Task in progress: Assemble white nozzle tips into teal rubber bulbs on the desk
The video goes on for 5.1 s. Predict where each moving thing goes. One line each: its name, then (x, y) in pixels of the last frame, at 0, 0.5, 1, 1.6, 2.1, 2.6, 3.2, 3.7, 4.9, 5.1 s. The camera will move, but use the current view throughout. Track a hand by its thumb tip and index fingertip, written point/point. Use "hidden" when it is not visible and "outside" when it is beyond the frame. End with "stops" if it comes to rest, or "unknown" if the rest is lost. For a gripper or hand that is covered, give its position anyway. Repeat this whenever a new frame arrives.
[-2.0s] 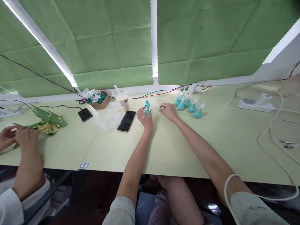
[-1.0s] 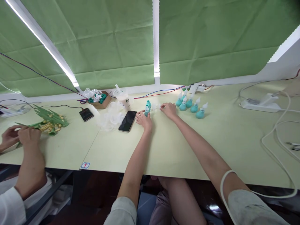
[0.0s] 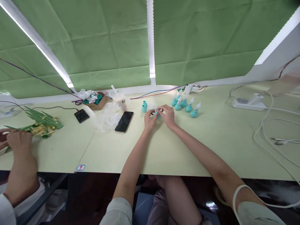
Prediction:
teal rubber bulb: (158, 116) (159, 117) (159, 116) (159, 116) (158, 116) (151, 114) (142, 112) stops
white nozzle tip: (156, 111) (160, 111) (161, 112) (162, 111) (162, 111) (171, 105) (167, 111) (166, 112) (160, 115) (161, 116)
left hand: (158, 113)/(156, 111) (160, 115)/(160, 112) (161, 115)/(161, 114) (162, 114)/(160, 120) (161, 116)/(159, 120) (155, 113)/(153, 114) (145, 111)/(143, 110) (146, 111)/(140, 107) (160, 115)/(160, 113) (160, 115)/(160, 114)
right hand: (159, 109)/(157, 109) (165, 110)/(162, 111) (161, 111)/(161, 108) (161, 111)/(162, 107) (161, 113)/(160, 109) (170, 107)/(169, 104) (167, 110)/(166, 107) (165, 112)/(166, 108) (162, 114)/(161, 116) (162, 116)/(161, 117)

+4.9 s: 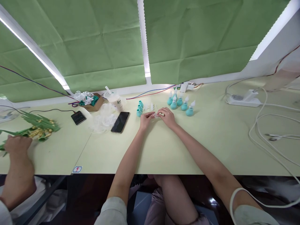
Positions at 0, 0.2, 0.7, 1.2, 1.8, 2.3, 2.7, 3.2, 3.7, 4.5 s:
white nozzle tip: (156, 115) (156, 116) (155, 116) (146, 111) (144, 112) (144, 113) (145, 113) (144, 111) (145, 111) hidden
left hand: (155, 114)/(155, 113) (155, 115)/(155, 113) (153, 115)/(155, 114) (144, 110)/(145, 108) (142, 110)/(142, 107) (143, 110)/(143, 108) (143, 110)/(144, 108) (144, 111)/(142, 107) (131, 111)/(134, 110) (132, 111)/(136, 110)
right hand: (157, 114)/(157, 116) (157, 115)/(156, 117) (159, 111)/(160, 112) (156, 112)/(156, 110) (149, 108)/(148, 109) (149, 106)/(148, 107) (146, 111)/(142, 108) (144, 112)/(143, 109) (145, 109)/(145, 108) (160, 98)/(160, 94)

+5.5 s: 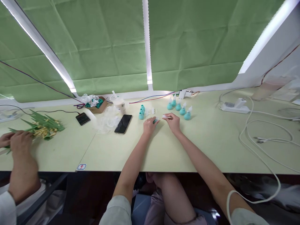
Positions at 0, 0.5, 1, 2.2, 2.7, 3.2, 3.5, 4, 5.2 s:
teal rubber bulb: (155, 121) (140, 117) (139, 118) (140, 118) (140, 120) stops
clear plastic cap: (164, 117) (165, 118) (164, 119) (163, 120) (160, 120) (160, 119) (160, 119) (160, 119) (154, 117)
left hand: (158, 121)/(156, 118) (142, 115)/(139, 116) (141, 116)/(138, 116) (142, 117)/(138, 114) (160, 122)/(160, 119) (159, 120)/(159, 119) (159, 120)/(159, 119) (159, 120)/(159, 119) (154, 117)/(156, 116)

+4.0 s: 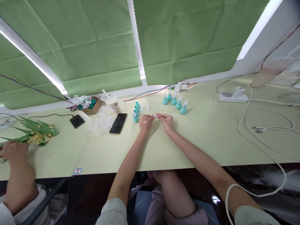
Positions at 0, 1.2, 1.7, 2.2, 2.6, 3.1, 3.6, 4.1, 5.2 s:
teal rubber bulb: (135, 119) (135, 119) (135, 119) (135, 119) (135, 119) (135, 119) (136, 117) (135, 119) (154, 120)
white nozzle tip: (135, 114) (135, 114) hidden hidden hidden hidden (135, 114) (136, 114) (157, 116)
clear plastic cap: (155, 116) (148, 114) (148, 113) (148, 112) (148, 111) hidden hidden hidden hidden
left hand: (154, 117)/(154, 116) (148, 115)/(150, 113) (147, 114)/(148, 112) (146, 114)/(148, 112) (147, 114)/(148, 112) (146, 113)/(144, 110) (139, 117)/(131, 117) (137, 118)/(131, 118) (156, 119)/(156, 119)
right hand: (156, 115)/(156, 114) (159, 110)/(159, 110) (154, 110)/(153, 110) (155, 110)/(153, 108) (156, 109)/(154, 106) (149, 114)/(148, 113) (150, 111)/(151, 111) (150, 111)/(150, 110) (158, 114)/(158, 115)

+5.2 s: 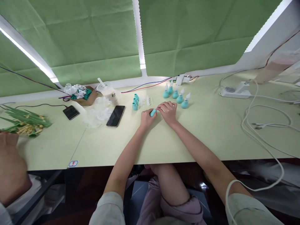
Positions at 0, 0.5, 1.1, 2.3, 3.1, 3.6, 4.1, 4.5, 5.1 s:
teal rubber bulb: (153, 113) (152, 112) (152, 114) (152, 113) (152, 113) (141, 107) (130, 105) stops
white nozzle tip: (157, 109) (156, 109) (157, 111) (157, 110) (157, 111) (142, 102) (131, 99) stops
left hand: (155, 112)/(155, 112) (155, 112)/(155, 112) (155, 113)/(156, 112) (155, 114)/(155, 112) (154, 114)/(154, 111) (143, 106)/(141, 103) (133, 104)/(131, 101) stops
right hand: (157, 107)/(158, 108) (158, 108)/(157, 108) (159, 108)/(158, 109) (159, 110)/(158, 110) (160, 107)/(159, 109) (162, 105)/(162, 106) (148, 105)/(147, 106) (144, 104)/(144, 105) (144, 105)/(143, 104)

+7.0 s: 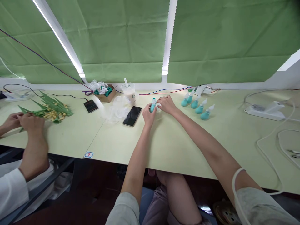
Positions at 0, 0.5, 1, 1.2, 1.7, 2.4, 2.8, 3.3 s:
teal rubber bulb: (152, 108) (162, 112) (164, 114) (163, 115) (152, 111) (151, 112) stops
white nozzle tip: (154, 102) (166, 109) (169, 110) (186, 99) (159, 109) (158, 109) stops
left hand: (155, 107)/(154, 104) (165, 112)/(163, 107) (167, 113)/(164, 116) (166, 113)/(164, 117) (156, 112)/(154, 109) (153, 113)/(151, 112) (153, 113)/(151, 112) (151, 109)/(147, 105)
right hand: (158, 105)/(157, 103) (165, 109)/(165, 106) (168, 111)/(166, 109) (182, 101)/(181, 98) (159, 110)/(159, 107) (157, 109)/(157, 108) (161, 106)/(161, 103) (208, 107)/(210, 106)

